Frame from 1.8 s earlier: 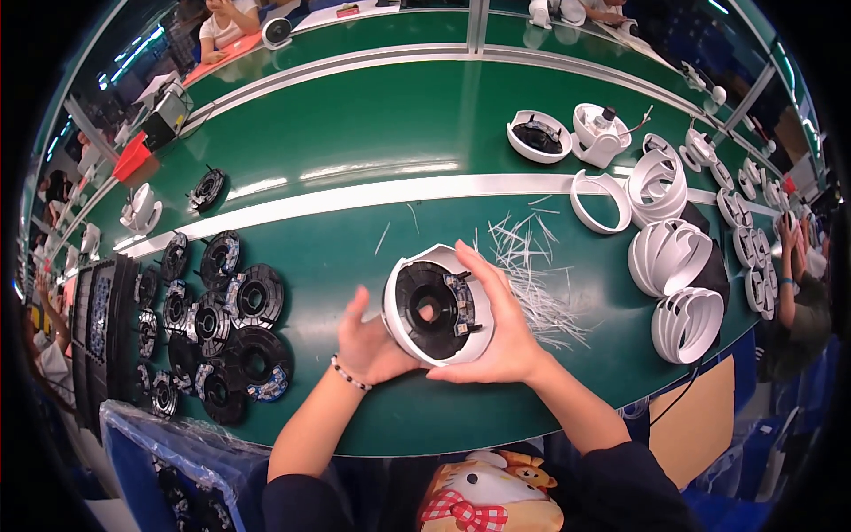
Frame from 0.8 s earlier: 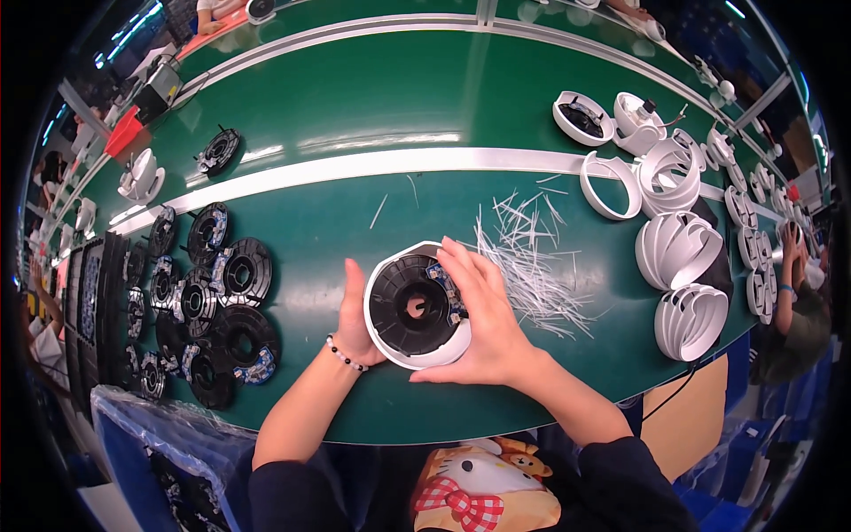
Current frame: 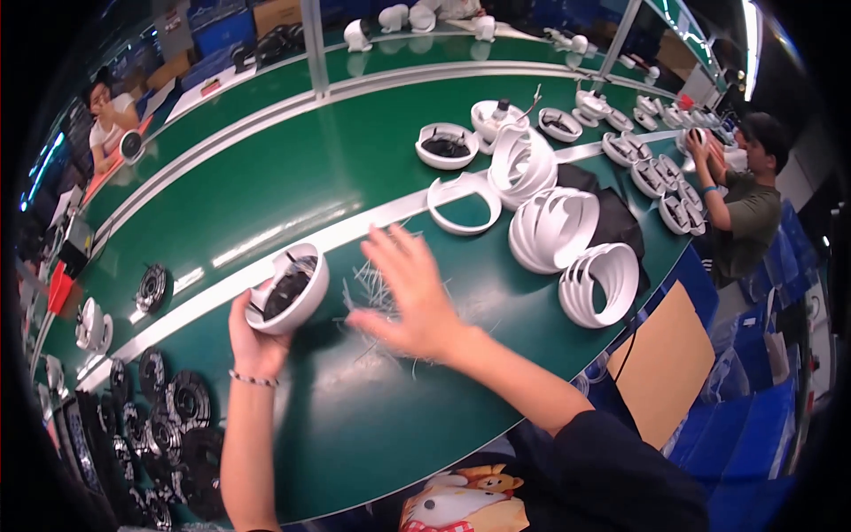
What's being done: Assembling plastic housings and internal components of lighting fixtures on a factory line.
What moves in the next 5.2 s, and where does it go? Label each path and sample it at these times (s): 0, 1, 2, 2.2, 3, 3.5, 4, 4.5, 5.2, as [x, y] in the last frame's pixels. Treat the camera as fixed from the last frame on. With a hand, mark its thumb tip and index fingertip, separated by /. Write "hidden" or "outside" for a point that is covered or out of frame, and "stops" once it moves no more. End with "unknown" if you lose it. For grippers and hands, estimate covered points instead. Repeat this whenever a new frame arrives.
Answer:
black disc with circuit board: [286, 291] [473, 145] stops
white plastic housing ring: [287, 289] [472, 146] stops
black disc with circuit board: [153, 287] [168, 285] [238, 377] [256, 384] [303, 396] [322, 397] [334, 392] [333, 390] [278, 206]
white plastic housing ring: [464, 203] [356, 389] [352, 419] [330, 354] [325, 366] [337, 381] [344, 378] [339, 386] [279, 204]
left hand: [245, 289]/[270, 278] [196, 272]/[189, 267] [241, 342]/[229, 336] [263, 353]/[254, 342] [276, 359]/[320, 337] [273, 342]/[331, 336] [295, 349]/[330, 348] [286, 357]/[312, 355] [227, 208]/[232, 213]
right hand: [355, 320]/[371, 246] [388, 434]/[384, 432] [385, 446]/[331, 358] [338, 404]/[356, 277] [347, 421]/[340, 295] [362, 431]/[321, 332] [357, 416]/[328, 331] [363, 423]/[324, 373] [603, 317]/[620, 297]

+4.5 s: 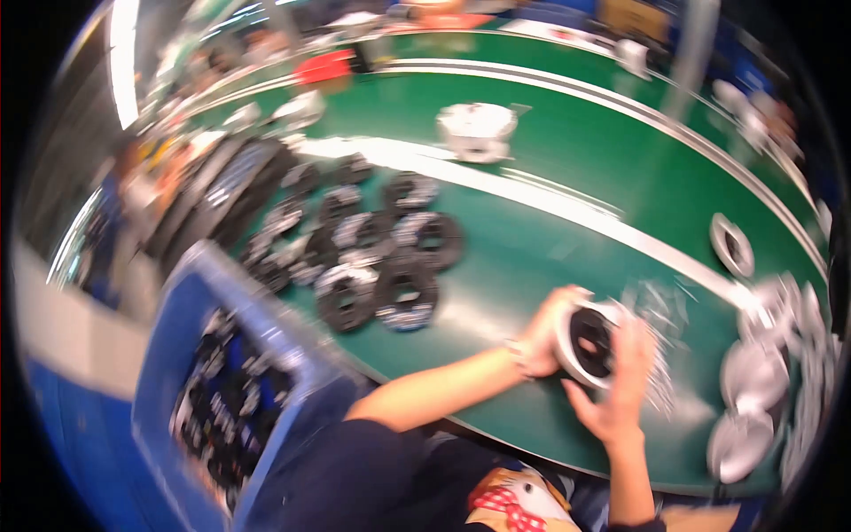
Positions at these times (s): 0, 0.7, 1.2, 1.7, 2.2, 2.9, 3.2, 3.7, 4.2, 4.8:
black disc with circuit board: [592, 342] [639, 190] [758, 270] stops
white plastic housing ring: [590, 343] [638, 190] [779, 279] stops
black disc with circuit board: [428, 241] [428, 241] [428, 241] [444, 242] [537, 249] [585, 278] [619, 305] [605, 323] [599, 333] [606, 226]
white plastic housing ring: hidden [750, 447] [752, 440] [685, 439] [579, 410] [611, 368] [631, 311] [604, 326] [598, 333] [603, 224]
left hand: [579, 289]/[597, 306] [569, 144]/[563, 150] [486, 163]/[483, 145] [441, 240]/[435, 208] [510, 239]/[505, 202] [553, 271]/[556, 254] [589, 350]/[600, 292] [570, 288]/[603, 298] [547, 268]/[602, 310] [540, 195]/[554, 195]
right hand: [574, 383]/[620, 327] [726, 461]/[744, 456] [781, 442]/[784, 439] [732, 431]/[739, 419] [609, 409]/[619, 397] [577, 411]/[642, 330] [589, 340]/[674, 290] [559, 375]/[632, 295] [564, 390]/[611, 297] [626, 389]/[684, 346]

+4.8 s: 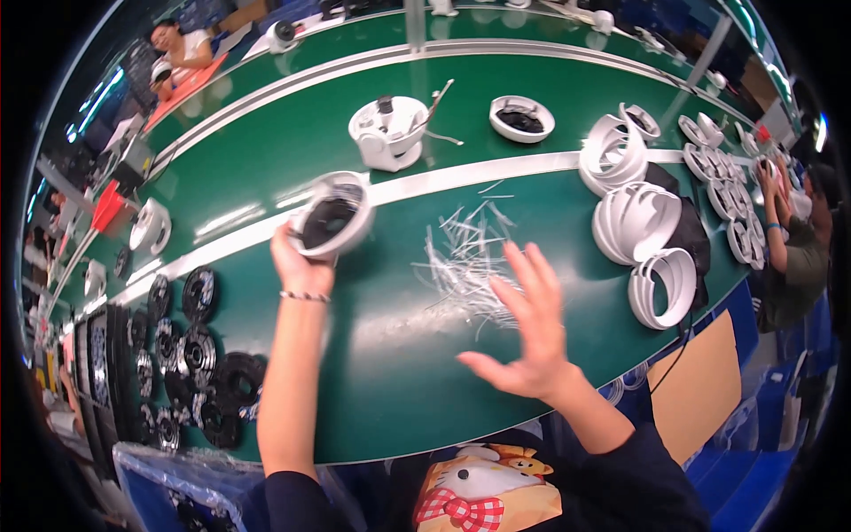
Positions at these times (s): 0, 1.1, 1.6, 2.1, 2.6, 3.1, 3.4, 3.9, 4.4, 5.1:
black disc with circuit board: [328, 219] [518, 125] stops
white plastic housing ring: [331, 215] [531, 125] stops
black disc with circuit board: [242, 386] [246, 388] [329, 368] [333, 358] [393, 276] [394, 300] [394, 315] [393, 315] [357, 162] [383, 146]
white plastic housing ring: hidden [528, 377] [438, 393] [445, 383] [407, 269] [408, 293] [398, 316] [393, 315] [358, 164] [385, 147]
left hand: [287, 218]/[303, 206] [234, 380]/[227, 364] [301, 342]/[272, 338] [305, 333]/[306, 326] [347, 284]/[365, 250] [340, 277]/[386, 261] [334, 289]/[389, 267] [347, 296]/[389, 275] [314, 156]/[335, 151] [196, 246]/[194, 225]
right hand: [465, 354]/[494, 279] [509, 423]/[534, 431] [441, 450]/[400, 370] [461, 432]/[416, 352] [394, 330]/[444, 226] [401, 354]/[432, 236] [409, 370]/[404, 258] [394, 365]/[411, 256] [552, 333]/[618, 280] [670, 305]/[668, 293]

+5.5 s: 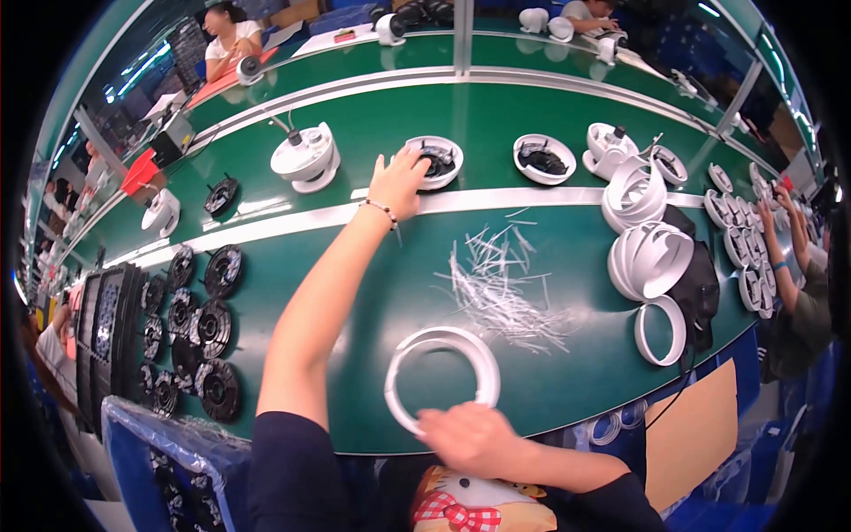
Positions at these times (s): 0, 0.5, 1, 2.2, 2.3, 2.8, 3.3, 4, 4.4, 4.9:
black disc with circuit board: [433, 161] [462, 166] [468, 210] [492, 276] [494, 277] [499, 272] [526, 255] [534, 254] [541, 184] [575, 146]
white plastic housing ring: [433, 162] [459, 165] [472, 209] [493, 281] [495, 281] [500, 277] [523, 273] [536, 267] [542, 184] [575, 146]
left hand: [410, 189]/[427, 163] [438, 198]/[464, 172] [443, 207]/[416, 167] [474, 237]/[464, 246] [475, 237]/[464, 253] [476, 237]/[472, 247] [512, 285]/[493, 262] [501, 282]/[476, 263] [491, 155]/[501, 168] [549, 138]/[545, 146]
right hand: [428, 437]/[430, 427] [512, 238]/[539, 205] [510, 224]/[493, 223] [515, 231]/[512, 251] [512, 231]/[514, 256] [508, 234]/[510, 250] [497, 293]/[535, 261] [591, 289]/[545, 267] [559, 244]/[592, 203] [511, 277]/[528, 236]

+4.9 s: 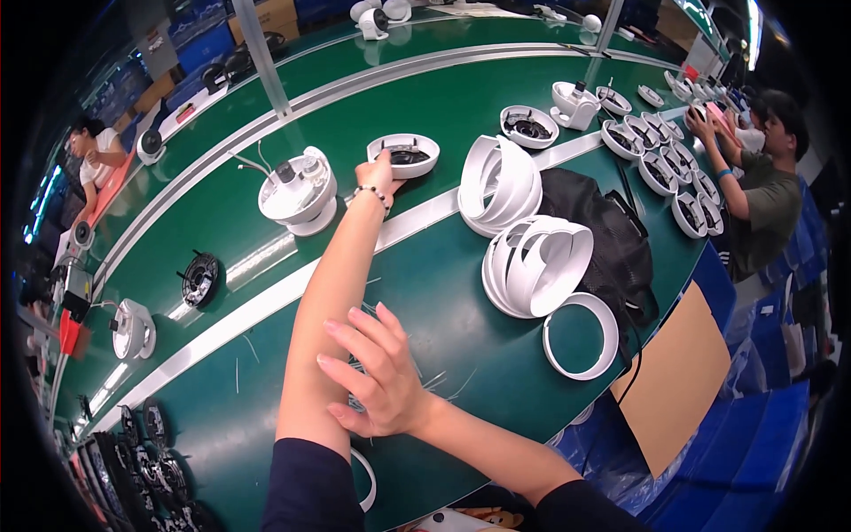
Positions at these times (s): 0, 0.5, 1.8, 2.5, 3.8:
black disc with circuit board: [403, 156] [395, 179] [395, 179] [395, 179] hidden
white plastic housing ring: [403, 156] [396, 179] [396, 179] [396, 179] hidden
black disc with circuit board: [201, 279] [201, 279] [290, 430] [296, 431] [264, 458]
white plastic housing ring: [359, 480] [359, 480] [285, 427] [285, 439] [259, 459]
left hand: [386, 148]/[388, 156] [263, 208]/[268, 204] [242, 432]/[288, 399] [267, 424]/[291, 397] [259, 430]/[287, 401]
right hand: [327, 405]/[323, 357] [326, 494]/[296, 450] [317, 463]/[301, 362] [319, 474]/[300, 359] [309, 477]/[282, 395]

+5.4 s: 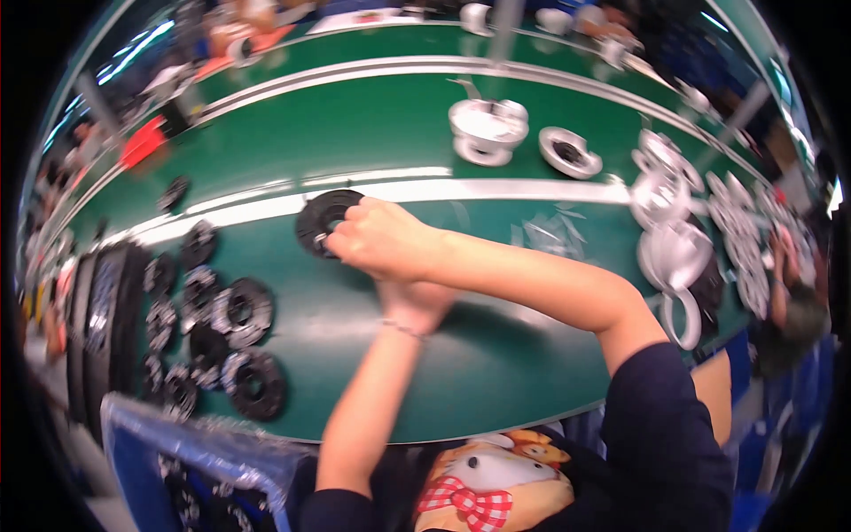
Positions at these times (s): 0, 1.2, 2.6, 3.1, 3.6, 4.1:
black disc with circuit board: [331, 223] [496, 281] [512, 292] [511, 285] [505, 285] [501, 285]
white plastic housing ring: [681, 318] [681, 318] [499, 287] [476, 309] [479, 301] [465, 299]
left hand: [447, 260]/[442, 241] [414, 249]/[474, 238] [446, 260]/[501, 257] [442, 264]/[488, 259] [435, 258]/[491, 258] [446, 268]/[479, 257]
right hand: [356, 260]/[354, 248] [509, 420]/[525, 366] [494, 325]/[555, 230] [469, 350]/[525, 255] [480, 348]/[512, 245] [467, 344]/[500, 242]

